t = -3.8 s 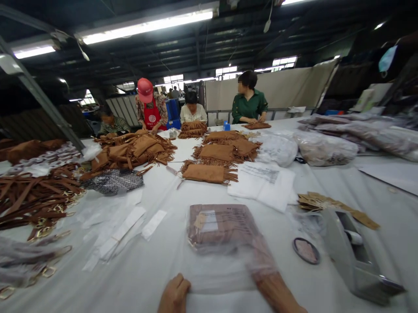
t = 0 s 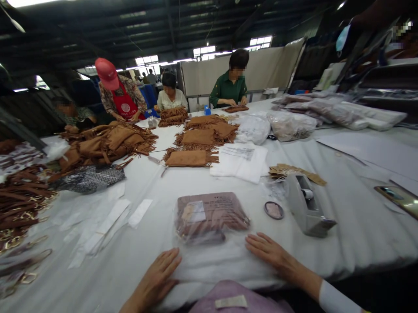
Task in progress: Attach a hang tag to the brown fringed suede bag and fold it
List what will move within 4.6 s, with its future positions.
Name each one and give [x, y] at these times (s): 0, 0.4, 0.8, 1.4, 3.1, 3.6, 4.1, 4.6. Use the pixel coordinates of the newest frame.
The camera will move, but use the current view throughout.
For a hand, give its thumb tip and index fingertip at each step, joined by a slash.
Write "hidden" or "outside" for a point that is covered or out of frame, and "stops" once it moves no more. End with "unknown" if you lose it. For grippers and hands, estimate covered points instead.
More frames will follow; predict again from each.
brown bag in clear plastic packaging: [212, 224] [210, 228] [208, 234] [204, 244] [199, 241] stops
strip of clear tape: hidden hidden hidden hidden hidden [327, 219] [324, 247] [236, 245]
left hand: [173, 279]/[182, 259] [170, 274]/[180, 265] [175, 247]/[177, 256] [162, 250]/[165, 258] [225, 267]/[229, 255] unknown
right hand: [263, 259]/[246, 249] [263, 257]/[250, 250] [247, 233]/[247, 239] [243, 241]/[246, 251] [329, 215]/[325, 220] [337, 229]/[338, 233] [329, 246]/[326, 252] [242, 248]/[240, 255]

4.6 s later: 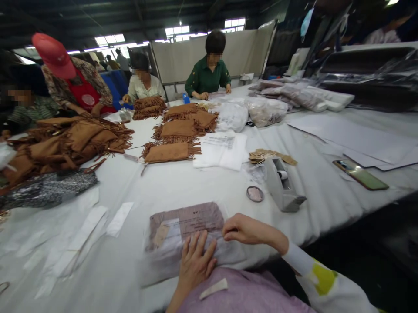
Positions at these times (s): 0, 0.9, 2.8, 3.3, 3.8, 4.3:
strip of clear tape: [221, 234] [203, 233] hidden hidden hidden hidden
strip of clear tape: hidden hidden hidden [168, 245] [151, 246] [160, 241]
left hand: [214, 257]/[215, 241] [212, 258]/[213, 240] [170, 261]/[173, 246] [164, 263]/[149, 250] [163, 262]/[146, 251] [164, 261]/[157, 249]
right hand: [226, 236]/[225, 242] [206, 234]/[213, 241] unknown

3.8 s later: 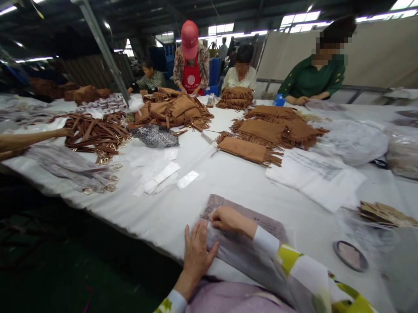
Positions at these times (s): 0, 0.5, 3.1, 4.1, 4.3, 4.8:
brown fringed suede bag: [244, 150] [244, 150] [244, 150] [250, 157] [251, 175] [269, 221]
left hand: [214, 242]/[207, 222] [215, 241]/[213, 227] [221, 202]/[219, 210] [247, 158]/[247, 159] [248, 178]/[247, 179] [252, 243]/[252, 244]
right hand: [215, 224]/[217, 227] [220, 214]/[222, 204] [296, 214]/[294, 208] unknown

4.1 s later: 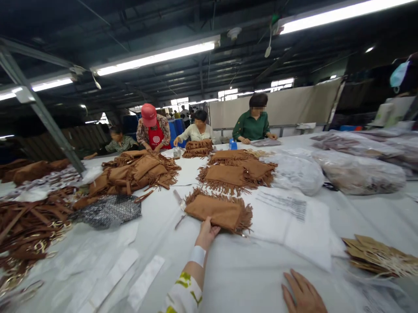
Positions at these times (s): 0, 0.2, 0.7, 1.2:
brown fringed suede bag: [217, 211] [222, 238] outside outside
left hand: [213, 215]/[214, 215] [218, 246]/[218, 246] outside outside/[188, 312]

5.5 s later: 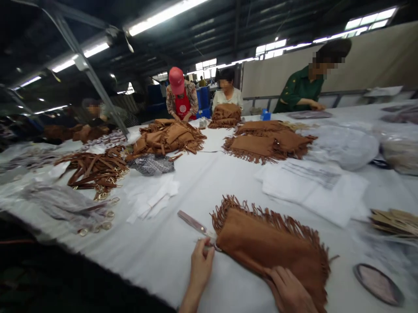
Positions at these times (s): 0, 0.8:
left hand: [211, 248]/[212, 240] [205, 259]/[208, 251]

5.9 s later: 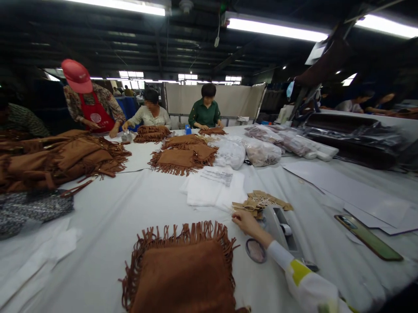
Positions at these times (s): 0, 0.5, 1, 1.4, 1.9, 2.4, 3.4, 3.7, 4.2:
brown fringed suede bag: hidden hidden hidden [179, 280] [183, 274] [182, 274] [182, 269] stops
kraft paper hang tag with string: hidden [244, 225] [230, 233] [181, 284] [147, 304] [171, 297] [173, 290] [170, 294] [171, 299]
right hand: [235, 218]/[235, 222] [236, 201]/[235, 204] [217, 212]/[217, 211] [174, 266]/[175, 264] [136, 299]/[137, 295] outside outside outside outside

